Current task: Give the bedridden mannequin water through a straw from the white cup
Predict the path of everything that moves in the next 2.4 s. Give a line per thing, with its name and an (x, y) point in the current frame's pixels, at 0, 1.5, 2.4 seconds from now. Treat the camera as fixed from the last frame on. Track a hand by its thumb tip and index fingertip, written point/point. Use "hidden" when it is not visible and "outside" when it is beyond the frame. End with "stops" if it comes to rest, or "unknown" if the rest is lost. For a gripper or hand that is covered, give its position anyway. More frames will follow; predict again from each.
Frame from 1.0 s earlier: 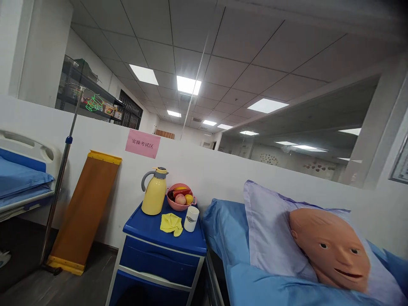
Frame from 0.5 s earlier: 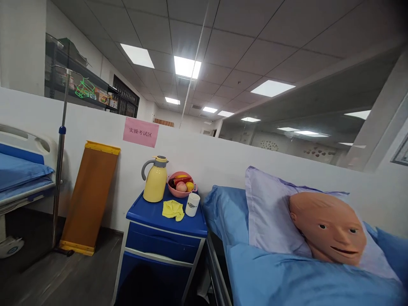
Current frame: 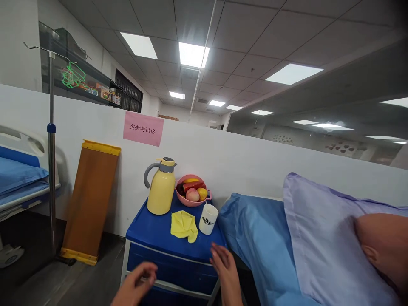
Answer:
yellow thermos jug: (161, 188) (129, 214) (139, 226)
white cup with straw: (208, 219) (181, 269) outside
right hand: (211, 254)/(216, 249) (168, 271)/(188, 252) outside/(189, 277)

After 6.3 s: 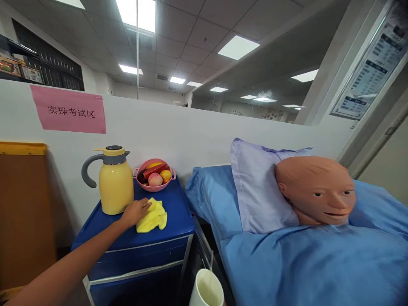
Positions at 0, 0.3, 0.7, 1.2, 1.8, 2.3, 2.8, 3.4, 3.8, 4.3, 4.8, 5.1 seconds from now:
white cup with straw: hidden hidden hidden (400, 296) (392, 272) (384, 261) (390, 269) (390, 271) (396, 271) (391, 272) outside outside
yellow cloth: (153, 216) (155, 221) (155, 228) (260, 265) (290, 234) (290, 235) (279, 235) (280, 236) (281, 237) (281, 237) (322, 216) (331, 212)
left hand: (151, 204)/(150, 207) (151, 209)/(151, 200) (154, 245)/(165, 229) (268, 245)/(263, 241) (290, 220)/(304, 213) (302, 225)/(307, 216) (297, 231)/(291, 222) (295, 230)/(292, 222) (298, 232)/(290, 222) (297, 234)/(292, 224) (363, 239)/(353, 218) (379, 237)/(391, 230)

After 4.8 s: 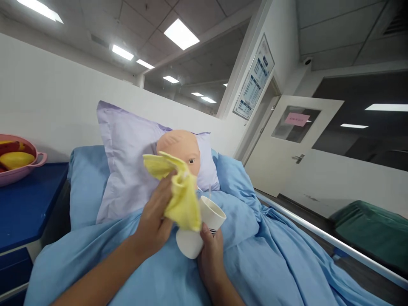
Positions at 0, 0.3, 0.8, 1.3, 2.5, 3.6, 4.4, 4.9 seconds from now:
white cup with straw: (203, 226) (204, 227) (202, 226) (201, 227) (199, 227) (188, 234) (189, 232) (189, 231)
yellow cloth: (177, 189) (192, 185) (186, 184) (181, 195) (185, 188) (151, 222) (150, 224) (150, 225)
left hand: (169, 205)/(170, 186) (195, 199)/(201, 191) (187, 201)/(193, 196) (183, 209)/(192, 200) (191, 204)/(200, 195) (141, 218)/(149, 210) (142, 222)/(146, 211) (141, 222)/(146, 211)
right hand: (200, 221)/(197, 208) (209, 216)/(206, 204) (206, 218)/(205, 206) (203, 219)/(201, 211) (201, 220)/(200, 210) (184, 230)/(185, 216) (189, 223)/(186, 213) (189, 222)/(188, 208)

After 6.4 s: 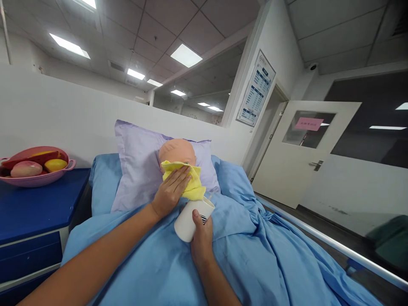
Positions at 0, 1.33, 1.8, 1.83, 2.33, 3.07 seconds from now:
white cup with straw: (193, 220) hidden (56, 205) (50, 203) (42, 194) (45, 195)
yellow cloth: (186, 181) (117, 188) (12, 214) (13, 214) (2, 213) outside
left hand: (182, 188)/(192, 179) (97, 183)/(106, 180) outside outside outside outside

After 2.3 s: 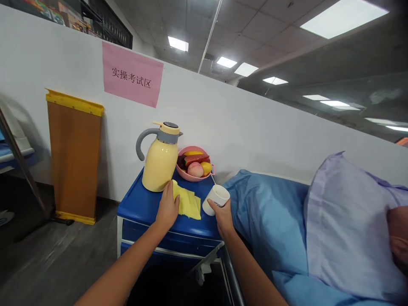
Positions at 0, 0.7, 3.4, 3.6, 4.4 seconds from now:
blue cabinet drawer: (171, 241) (171, 241) (168, 252) (166, 259) (162, 261)
left hand: (177, 198)/(174, 183) (168, 266)/(161, 257) (169, 261)/(164, 260) (168, 270)/(163, 269) (167, 275)/(164, 266)
right hand: (210, 200)/(219, 192) (193, 277)/(194, 263) unknown

